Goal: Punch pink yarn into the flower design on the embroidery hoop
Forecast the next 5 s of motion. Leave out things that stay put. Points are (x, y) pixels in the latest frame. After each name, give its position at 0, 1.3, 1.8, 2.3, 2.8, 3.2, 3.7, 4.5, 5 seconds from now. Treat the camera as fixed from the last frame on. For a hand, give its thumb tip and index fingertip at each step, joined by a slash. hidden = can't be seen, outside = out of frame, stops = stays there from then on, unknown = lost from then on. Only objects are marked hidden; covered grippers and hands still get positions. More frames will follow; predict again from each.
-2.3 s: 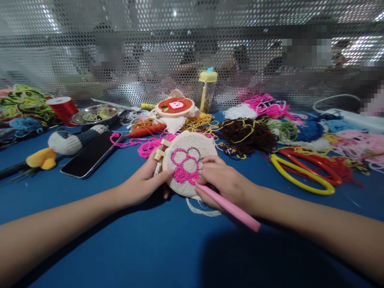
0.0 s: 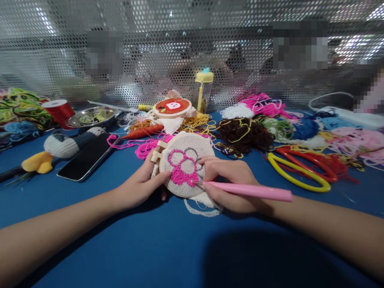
embroidery hoop with pink flower on white cloth: (187, 165) (187, 165) (187, 165) (187, 165) (184, 165) (182, 168) (173, 178) (179, 202) (184, 220)
pink punch needle: (246, 190) (232, 211) (236, 149) (244, 158) (222, 216) (218, 181) (210, 171) (241, 166) (241, 166)
bundle of bright pink yarn: (148, 148) (148, 148) (148, 148) (148, 148) (148, 148) (148, 148) (148, 148) (157, 147) (159, 142)
left hand: (173, 169)/(173, 154) (174, 169)/(173, 152) (173, 169)/(173, 152) (173, 169)/(172, 156) (172, 168)/(171, 165) (167, 172)/(165, 166) (161, 189)/(164, 171) unknown
right hand: (207, 183)/(213, 190) (195, 189)/(200, 195) (207, 157)/(211, 166) (212, 158)/(210, 159) (193, 205)/(189, 197) (200, 176)/(195, 172) (199, 171)/(195, 170) (207, 153)/(192, 146) (178, 117)/(175, 122)

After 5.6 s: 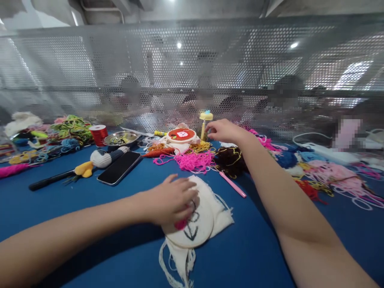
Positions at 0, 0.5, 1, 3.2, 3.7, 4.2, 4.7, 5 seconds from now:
bundle of bright pink yarn: (195, 161) (198, 163) (192, 165) (166, 156) (163, 154) (168, 157) stops
left hand: (192, 210)/(200, 197) (202, 163)/(204, 160) (197, 160)/(195, 158) (181, 134)/(178, 136) (159, 122)/(162, 121) (173, 140)/(177, 138) (178, 152)/(182, 153) (187, 147)/(185, 154)
right hand: (212, 136)/(205, 135) (204, 154)/(204, 153) (200, 163)/(200, 162) (256, 93)/(248, 88) (212, 129)/(209, 132) (189, 160)/(189, 160) (184, 156)/(185, 157) (199, 131)/(199, 133)

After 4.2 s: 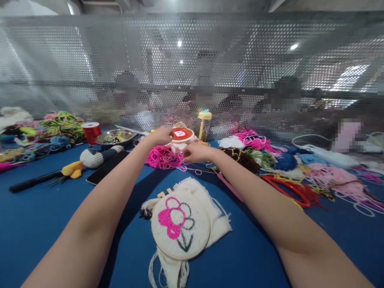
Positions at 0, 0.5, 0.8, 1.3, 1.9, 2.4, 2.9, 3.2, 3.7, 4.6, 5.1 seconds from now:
left hand: (169, 140)/(173, 138) (173, 152)/(178, 154) (184, 147)/(181, 154) (169, 141)/(169, 147) (193, 127)/(190, 137) (190, 126)/(184, 136) (166, 135)/(165, 141) (188, 134)/(185, 141) (181, 137)/(179, 143) (185, 133)/(184, 139) (179, 134)/(178, 140)
right hand: (185, 161)/(186, 161) (180, 157)/(181, 158) (196, 131)/(197, 132) (260, 98)/(253, 100) (190, 126)/(194, 125) (224, 101)/(224, 109) (256, 96)/(241, 98) (194, 131)/(197, 133) (216, 105)/(217, 115) (190, 138)/(194, 137) (214, 109)/(212, 117)

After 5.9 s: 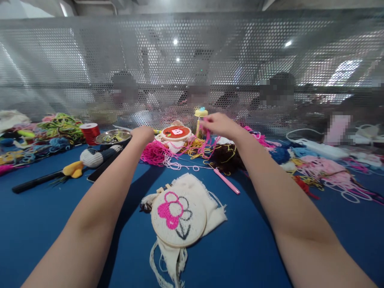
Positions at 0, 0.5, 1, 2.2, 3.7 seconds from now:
bundle of bright pink yarn: (155, 153) (155, 153) (162, 157) (153, 152) (165, 154)
left hand: (152, 139)/(150, 136) (154, 130)/(153, 127) (200, 127)/(198, 134) (139, 94)/(140, 102) (174, 125)/(177, 128)
right hand: (200, 124)/(204, 132) (205, 128)/(191, 123) (197, 132)/(186, 103) unknown

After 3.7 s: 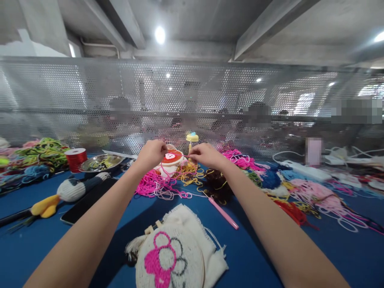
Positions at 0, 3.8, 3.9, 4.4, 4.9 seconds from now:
bundle of bright pink yarn: (154, 184) (159, 190) (151, 183) (155, 176) (155, 175)
right hand: (190, 157)/(188, 161) (203, 155)/(196, 157) (201, 150)/(195, 152) (190, 138)/(198, 154) (195, 139)/(200, 153)

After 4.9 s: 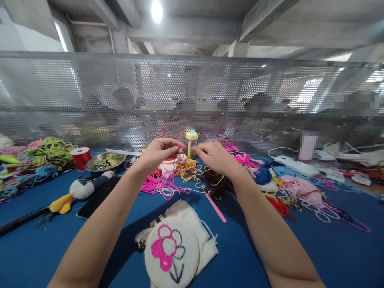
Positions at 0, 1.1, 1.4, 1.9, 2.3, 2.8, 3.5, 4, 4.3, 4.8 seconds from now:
left hand: (181, 149)/(185, 147) (178, 149)/(182, 149) (185, 156)/(189, 156) (185, 155)/(189, 156) (184, 156)/(186, 158) (181, 160)/(179, 164) (183, 160)/(183, 162) (182, 158)/(184, 159) (183, 158)/(184, 159) (182, 155)/(178, 162)
right hand: (193, 149)/(198, 161) (204, 151)/(199, 154) (188, 159)/(185, 152) (186, 154)/(187, 156) (186, 155)/(185, 157) (185, 162)/(185, 165) (184, 154)/(181, 153) (184, 157)/(189, 162) (185, 154)/(189, 157) (183, 159)/(184, 161)

